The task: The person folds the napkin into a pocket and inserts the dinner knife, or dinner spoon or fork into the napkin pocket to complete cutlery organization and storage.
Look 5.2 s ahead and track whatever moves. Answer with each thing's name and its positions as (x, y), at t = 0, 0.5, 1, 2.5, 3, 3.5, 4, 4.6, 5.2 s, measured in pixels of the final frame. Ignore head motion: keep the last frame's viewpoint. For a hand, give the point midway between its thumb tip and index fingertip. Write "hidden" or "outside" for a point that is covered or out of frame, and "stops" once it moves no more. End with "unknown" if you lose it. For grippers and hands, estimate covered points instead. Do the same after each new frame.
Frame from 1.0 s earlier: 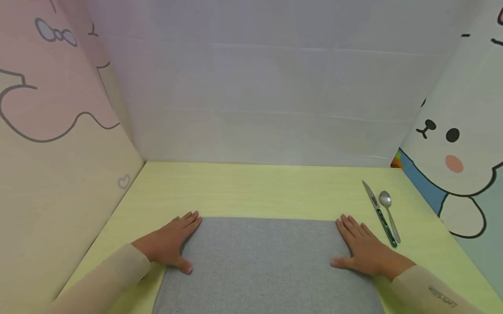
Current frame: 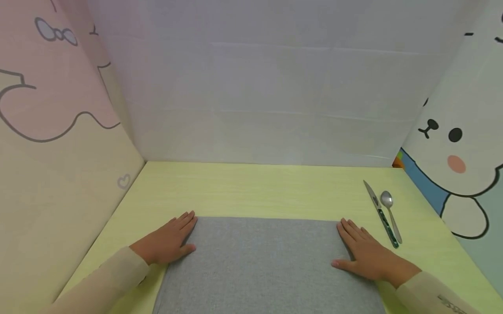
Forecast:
gray cloth napkin: (268, 262) (269, 258) (270, 249) stops

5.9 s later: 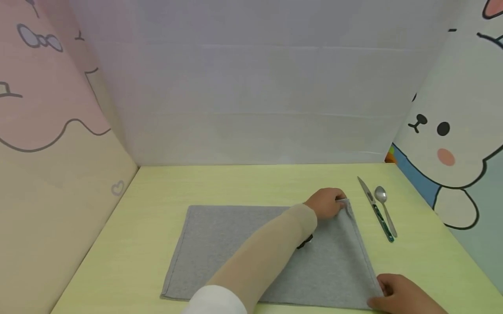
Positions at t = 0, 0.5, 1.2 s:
left hand: (345, 203) (352, 200) (313, 188)
right hand: (370, 300) (368, 300) (351, 286)

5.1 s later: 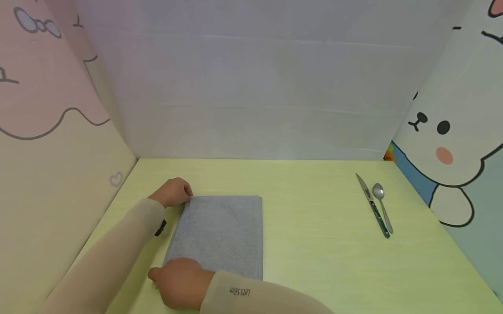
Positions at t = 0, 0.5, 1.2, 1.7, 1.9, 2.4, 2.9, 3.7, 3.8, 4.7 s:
left hand: (189, 199) (185, 198) (186, 197) (220, 215) (216, 216) (193, 217) (167, 272) (167, 274) (169, 275) (172, 272)
right hand: (156, 288) (171, 281) (245, 207) (236, 219) (239, 219) (252, 204) (252, 199) (265, 200) (265, 201) (263, 211)

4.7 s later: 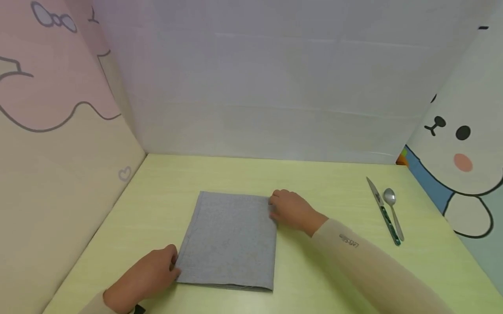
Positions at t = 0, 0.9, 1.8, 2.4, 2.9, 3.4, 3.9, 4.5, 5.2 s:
left hand: (176, 268) (175, 272) (175, 272) (175, 272) (174, 272) (174, 273) (174, 273) (182, 249) (215, 220)
right hand: (269, 211) (259, 250) (251, 265) (255, 283) (258, 281) (255, 283) (265, 300) (258, 293) (259, 300)

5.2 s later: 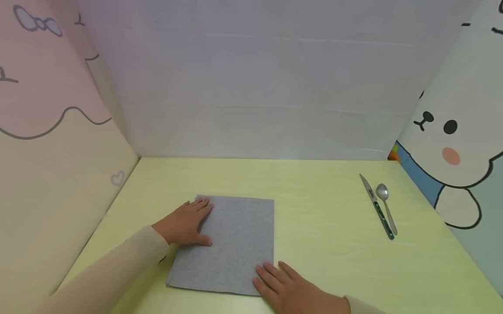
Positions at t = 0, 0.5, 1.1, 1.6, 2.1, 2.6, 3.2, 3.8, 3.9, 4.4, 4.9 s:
gray cloth napkin: (227, 243) (227, 244) (226, 244) (226, 244) (231, 243) (244, 243) (261, 236) (269, 234) (269, 233) (265, 231) (265, 231)
left hand: (211, 223) (209, 213) (214, 212) (208, 210) (206, 214) (203, 229) (210, 259) (225, 285) stops

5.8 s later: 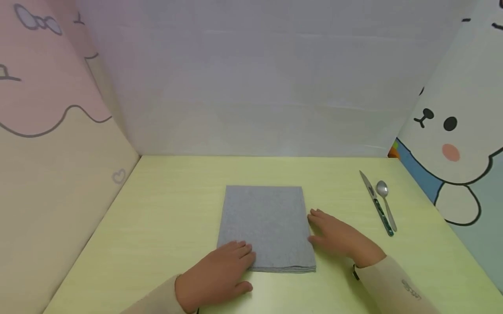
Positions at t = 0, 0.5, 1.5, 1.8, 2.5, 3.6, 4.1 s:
left hand: (252, 274) (295, 276) (304, 259) (307, 264) (298, 256) (256, 209) (245, 193)
right hand: (307, 228) (307, 243) (320, 271) (315, 272) (311, 293) (304, 295) (304, 294)

